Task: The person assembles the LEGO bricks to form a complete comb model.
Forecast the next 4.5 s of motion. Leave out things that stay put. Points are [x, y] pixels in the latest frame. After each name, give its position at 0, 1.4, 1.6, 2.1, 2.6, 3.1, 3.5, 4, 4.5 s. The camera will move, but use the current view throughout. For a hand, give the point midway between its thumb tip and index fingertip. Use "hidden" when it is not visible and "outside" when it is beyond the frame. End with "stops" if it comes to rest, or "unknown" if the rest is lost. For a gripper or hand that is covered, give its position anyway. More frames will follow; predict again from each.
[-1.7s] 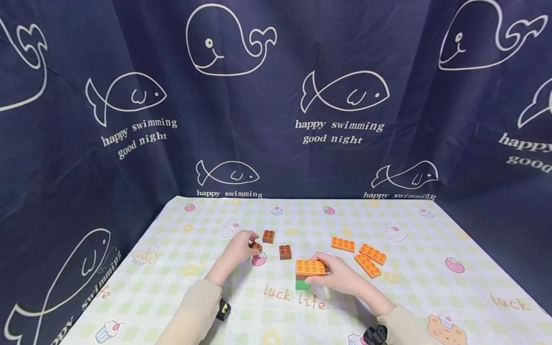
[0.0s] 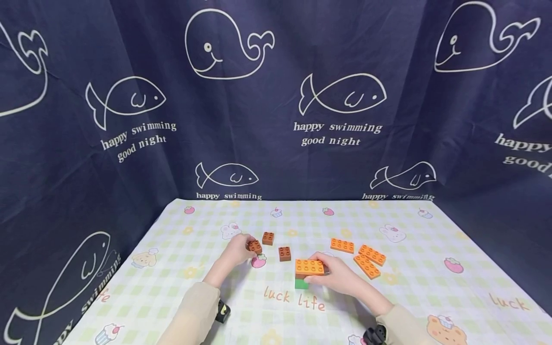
brown square brick: [254, 246] [266, 241] [269, 241] [277, 243] [286, 249] [294, 254] [298, 257] [299, 258] [301, 261]
left hand: [260, 250] [270, 243] [274, 243] [282, 245] [291, 250] [299, 255] [303, 259] [304, 260] [305, 263]

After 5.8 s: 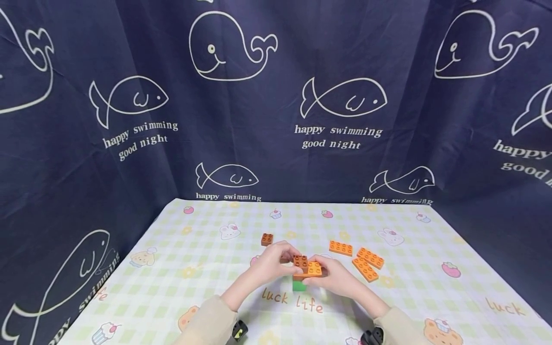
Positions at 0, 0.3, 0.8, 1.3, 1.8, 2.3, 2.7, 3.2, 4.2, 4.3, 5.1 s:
right hand: [309, 276] [308, 276] [308, 276] [308, 275] [308, 275] [308, 272] [320, 272] [341, 264] [371, 266] [371, 267] [370, 272]

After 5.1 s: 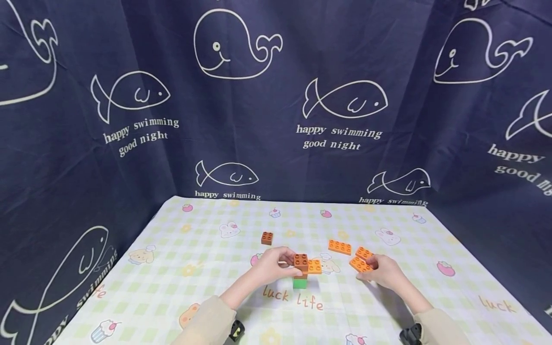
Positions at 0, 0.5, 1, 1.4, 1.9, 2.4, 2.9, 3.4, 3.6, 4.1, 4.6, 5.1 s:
flat orange 2x4 plate: [361, 265] [362, 266] [363, 262] [362, 257] [359, 252] [352, 247] [335, 246] [317, 249] [314, 250] [310, 254] stops
right hand: [369, 271] [370, 271] [371, 266] [365, 259] [360, 253] [351, 246] [340, 246] [323, 250] [319, 252] [314, 255] stops

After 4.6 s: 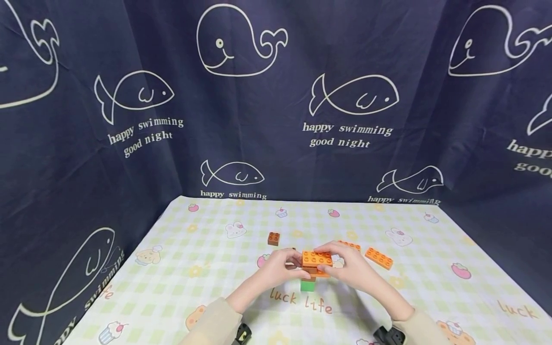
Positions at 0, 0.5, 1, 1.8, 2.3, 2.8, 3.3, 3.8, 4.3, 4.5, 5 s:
right hand: [321, 260] [321, 262] [323, 263] [322, 263] [322, 263] [321, 265] [319, 270] stops

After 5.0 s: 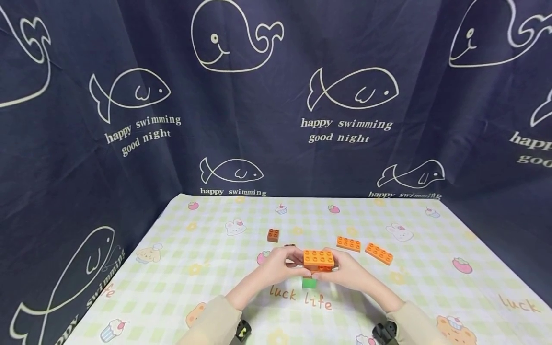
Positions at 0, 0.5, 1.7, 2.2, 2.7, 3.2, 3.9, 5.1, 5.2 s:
left hand: [315, 267] [311, 262] [300, 241] [300, 243] [298, 250] [295, 252] [293, 254] [290, 246] [290, 246]

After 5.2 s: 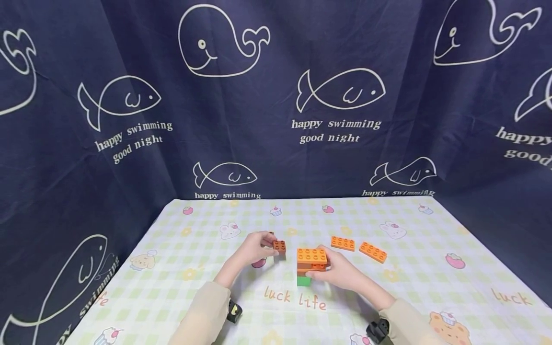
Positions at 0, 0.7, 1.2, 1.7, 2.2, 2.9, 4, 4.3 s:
brown square brick: [279, 246] [281, 242] [283, 240] [287, 238] [295, 242] [300, 247] stops
left hand: [283, 248] [285, 242] [286, 240] [290, 239] [298, 242] [304, 246] [308, 249] [309, 250]

